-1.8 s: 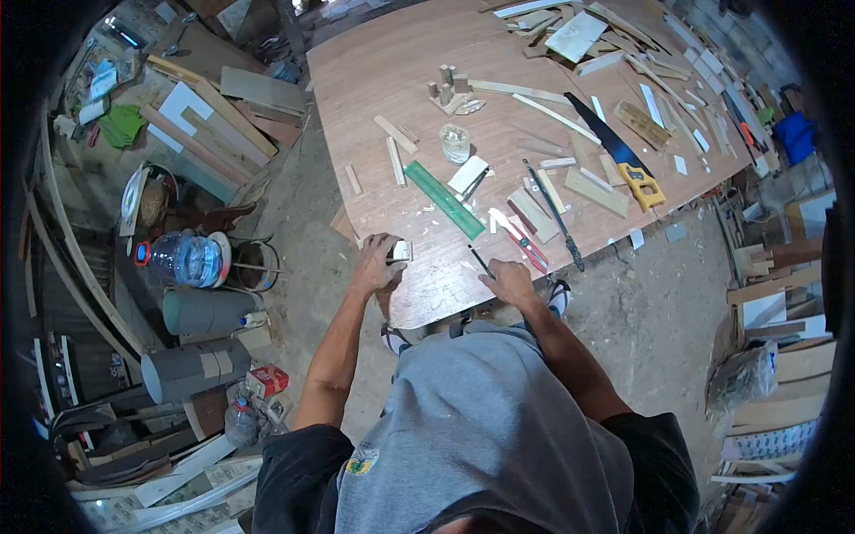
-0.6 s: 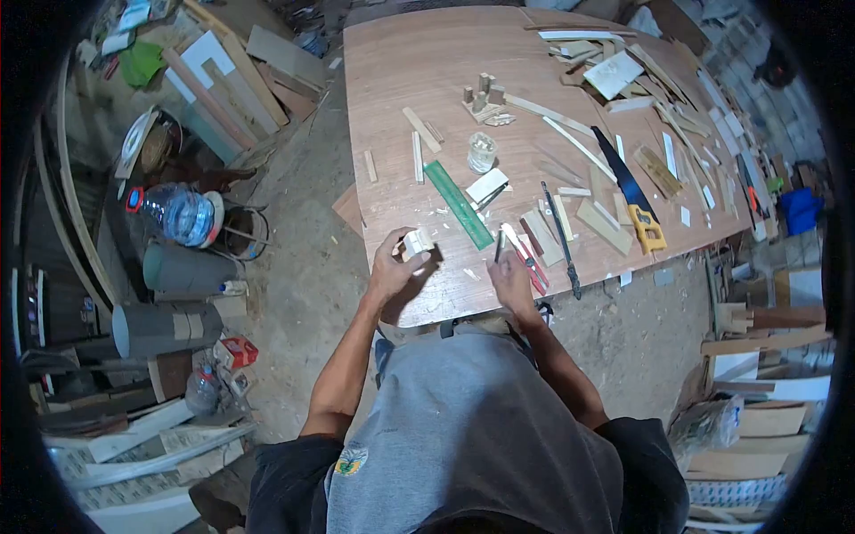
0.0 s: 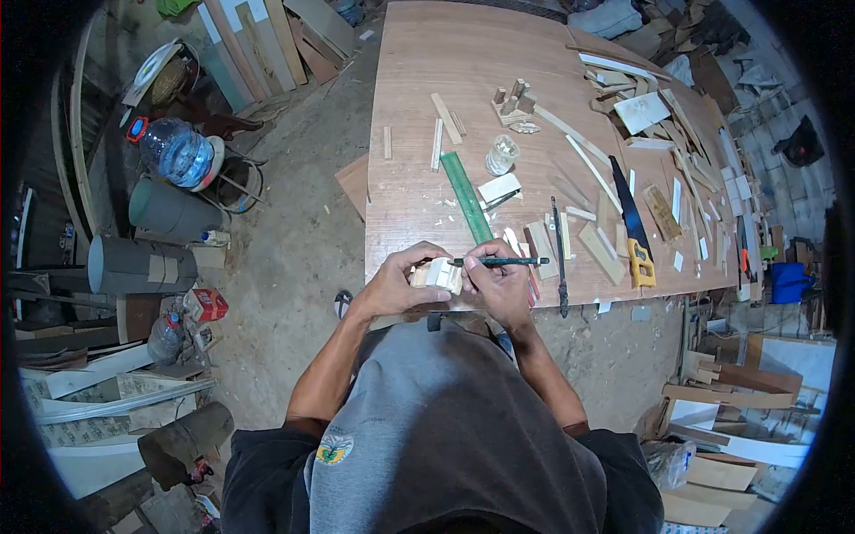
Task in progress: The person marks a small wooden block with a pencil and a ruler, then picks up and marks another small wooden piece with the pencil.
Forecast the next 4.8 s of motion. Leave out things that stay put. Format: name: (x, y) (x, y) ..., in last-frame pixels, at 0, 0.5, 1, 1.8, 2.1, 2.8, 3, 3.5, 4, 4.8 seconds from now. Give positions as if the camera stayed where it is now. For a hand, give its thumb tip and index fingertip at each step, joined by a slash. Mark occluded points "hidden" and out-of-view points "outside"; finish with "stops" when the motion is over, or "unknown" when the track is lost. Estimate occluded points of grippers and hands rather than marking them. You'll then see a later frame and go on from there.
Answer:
dark green pencil: (501, 260) (499, 277) (500, 283) (506, 276) (502, 278) (500, 287) (502, 282) (502, 285) (500, 285) (511, 270)
right hand: (466, 261)/(469, 258) (464, 276)/(468, 274) (466, 282)/(469, 280) (469, 273)/(473, 271) (467, 277)/(471, 275) (463, 287)/(469, 283) (466, 280)/(471, 277) (464, 283)/(468, 282) (464, 282)/(469, 280) (473, 263)/(480, 262)

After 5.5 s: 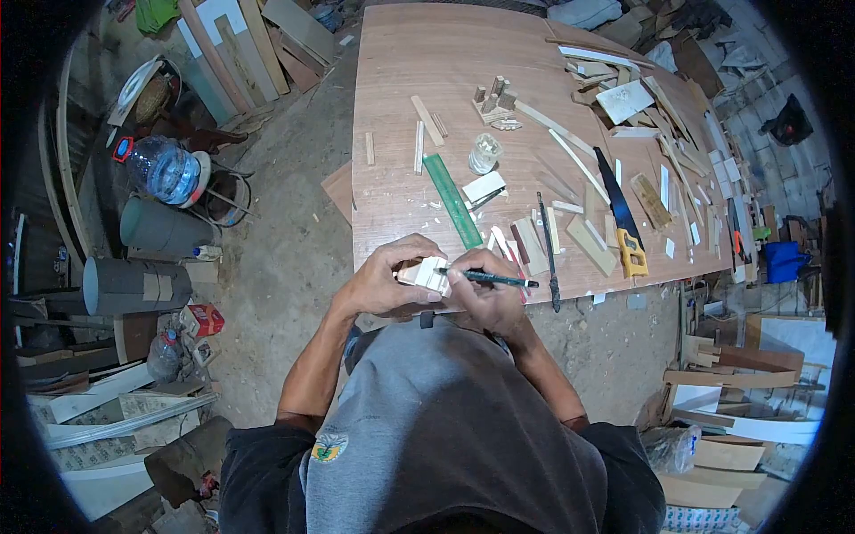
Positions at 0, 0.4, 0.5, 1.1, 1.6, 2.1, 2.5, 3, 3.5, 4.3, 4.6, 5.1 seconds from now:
small pale wooden block assembly: (426, 275) (429, 275) (429, 275) (427, 281) (426, 278) (424, 274) (425, 273) (431, 259) (422, 263) (419, 251) stops
dark green pencil: (489, 278) (506, 269) (502, 274) (497, 286) (495, 288) (493, 292) (493, 290) (488, 267) (469, 274) (514, 267) (507, 248) (501, 248)
left hand: (436, 301)/(442, 259) (435, 303)/(444, 259) (434, 304)/(443, 259) (431, 310)/(441, 264) (432, 306)/(441, 262) (432, 303)/(441, 259) (429, 303)/(441, 256) (424, 284)/(433, 236) (403, 277)/(429, 234) (430, 281)/(430, 232) stops
right hand: (448, 279)/(455, 275) (467, 263)/(471, 261) (465, 268)/(469, 265) (461, 277)/(465, 270) (457, 282)/(459, 277) (453, 287)/(456, 282) (451, 291)/(454, 286) (456, 260)/(462, 228) (433, 288)/(441, 228) (477, 253)/(472, 239) (464, 240)/(462, 232) (456, 239)/(455, 232)

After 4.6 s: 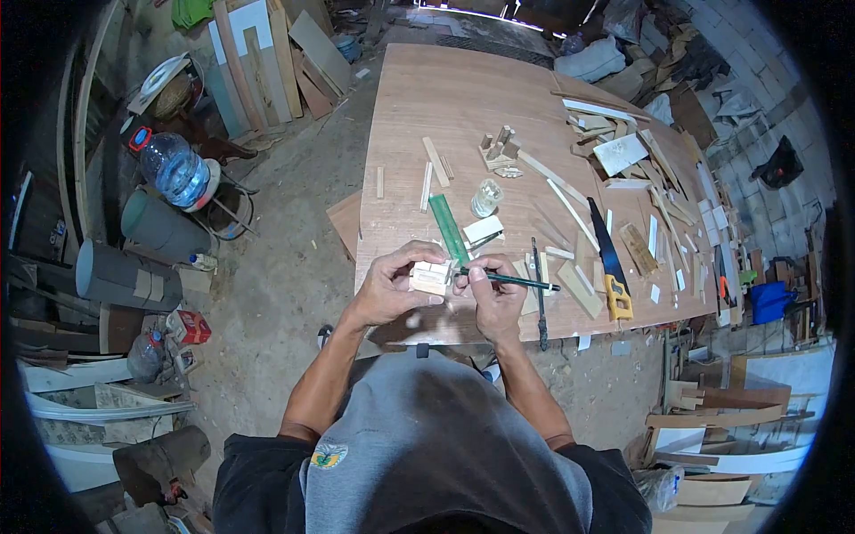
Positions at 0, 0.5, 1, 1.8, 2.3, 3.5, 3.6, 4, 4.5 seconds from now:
dark green pencil: (508, 279) (503, 279) (501, 283) (503, 284) (503, 281) (509, 259) (496, 257) (486, 264) (486, 268)
right hand: (470, 269)/(469, 263) (463, 268)/(463, 262) (463, 271)/(462, 266) (464, 274)/(462, 270) (463, 271)/(461, 269) (470, 255)/(469, 251) (462, 255)/(462, 251) (451, 267)/(449, 259) (451, 271)/(449, 262)

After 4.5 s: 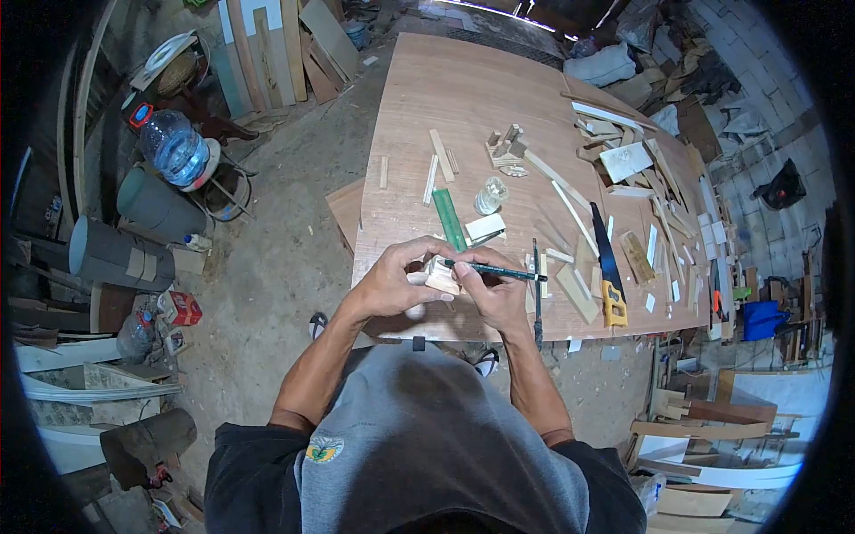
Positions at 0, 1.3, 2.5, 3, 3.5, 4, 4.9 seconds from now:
dark green pencil: (493, 270) (490, 270) (501, 276) (494, 278) (529, 277) (521, 281) (519, 280)
right hand: (458, 271)/(456, 261) (454, 270)/(451, 261) (466, 274)/(468, 269) (463, 274)/(466, 270) (497, 267)/(494, 262) (485, 270)/(482, 261) (481, 273)/(479, 268)

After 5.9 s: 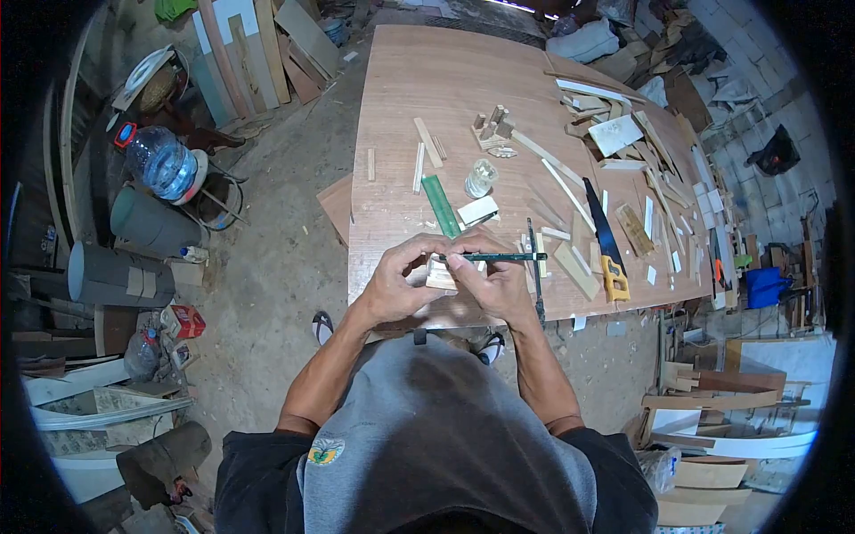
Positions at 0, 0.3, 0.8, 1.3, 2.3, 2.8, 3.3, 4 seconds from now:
small pale wooden block assembly: (442, 272) (443, 273) (440, 252) (450, 237) (443, 234) stops
dark green pencil: (492, 256) (509, 260) (534, 280) (518, 277) (485, 281) (482, 283) stops
left hand: (447, 293)/(451, 251) (445, 293)/(449, 254) (448, 278)/(443, 241) (462, 260)/(448, 219) (454, 256)/(440, 215) (450, 260)/(438, 217) (454, 259)/(438, 218) (444, 259)/(435, 215)
right hand: (451, 260)/(450, 250) (467, 263)/(464, 256) (504, 259)/(501, 239) (502, 251)/(504, 219) (457, 260)/(462, 247) (452, 264)/(457, 252) stops

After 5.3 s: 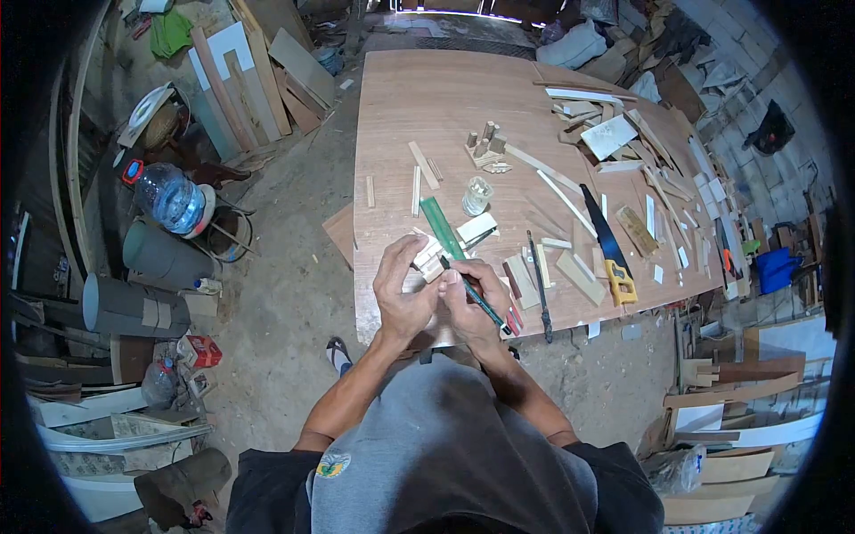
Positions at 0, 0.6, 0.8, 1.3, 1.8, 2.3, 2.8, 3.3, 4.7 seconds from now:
dark green pencil: (476, 295) (475, 297) (475, 300) (471, 299) (468, 301) (476, 298) (481, 292) (517, 273) (556, 258)
right hand: (447, 279)/(453, 265) (452, 275)/(456, 262) (450, 279)/(455, 266) (440, 282)/(443, 271) (438, 282)/(440, 271) (446, 280)/(449, 268) (455, 271)/(458, 261) (496, 254)/(501, 232) (550, 225)/(524, 203)

